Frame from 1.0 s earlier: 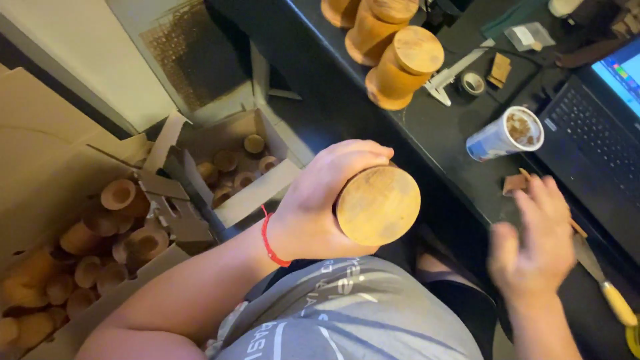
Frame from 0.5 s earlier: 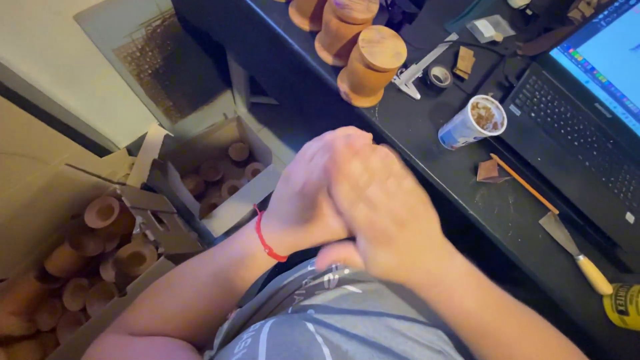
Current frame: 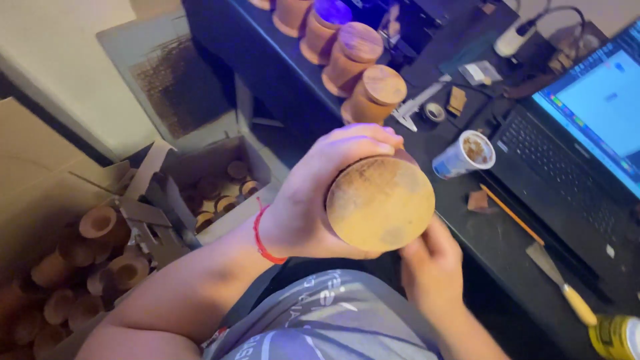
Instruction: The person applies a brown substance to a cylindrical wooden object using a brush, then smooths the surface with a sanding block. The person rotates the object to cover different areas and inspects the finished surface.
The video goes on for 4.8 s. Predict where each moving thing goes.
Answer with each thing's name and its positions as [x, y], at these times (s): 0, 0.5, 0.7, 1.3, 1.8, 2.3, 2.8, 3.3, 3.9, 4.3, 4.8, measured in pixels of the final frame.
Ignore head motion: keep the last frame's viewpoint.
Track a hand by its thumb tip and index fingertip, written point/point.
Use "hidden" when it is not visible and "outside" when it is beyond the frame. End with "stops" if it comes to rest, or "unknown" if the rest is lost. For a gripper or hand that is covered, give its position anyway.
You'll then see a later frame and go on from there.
turned wooden cup with a patched base: [383, 203] [411, 229] [436, 247] [425, 262] [436, 273] [425, 264] [432, 280] [434, 287] [430, 288] stops
left hand: [390, 250]/[385, 152] [400, 278]/[415, 178] [408, 300]/[424, 190] [440, 330]/[460, 221] [447, 351]/[471, 217] [444, 298]/[465, 237] [431, 285]/[468, 254] [432, 261]/[469, 244] [400, 268]/[472, 261] [405, 264]/[467, 264] [414, 263]/[458, 261]
right hand: [400, 233]/[404, 204] [441, 271]/[437, 207] [402, 279]/[494, 275] [488, 242]/[411, 209] [468, 224]/[398, 200] [469, 237]/[402, 213] [465, 232]/[405, 210] [461, 237]/[406, 217] [454, 234]/[405, 216] [448, 233]/[404, 217] [446, 237]/[407, 222]

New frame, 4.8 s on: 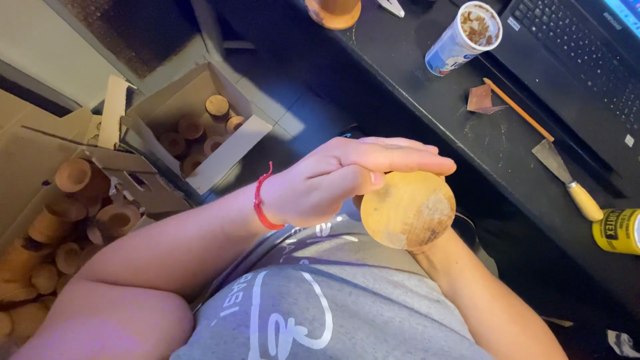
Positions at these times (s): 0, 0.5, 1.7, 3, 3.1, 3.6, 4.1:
turned wooden cup with a patched base: [405, 201] [405, 197] [401, 206] [414, 190] [414, 190] [420, 193] [414, 202]
left hand: [384, 177]/[440, 169] [388, 171]/[438, 162] [409, 208]/[434, 208] [377, 214]/[459, 150] [380, 218]/[457, 149] [400, 221]/[460, 155] [396, 233]/[453, 174]
right hand: [430, 145]/[384, 133] [434, 144]/[394, 132] [439, 155]/[374, 140] [451, 152]/[406, 145] [452, 152]/[407, 144] [449, 153]/[408, 150] [455, 158]/[417, 157]

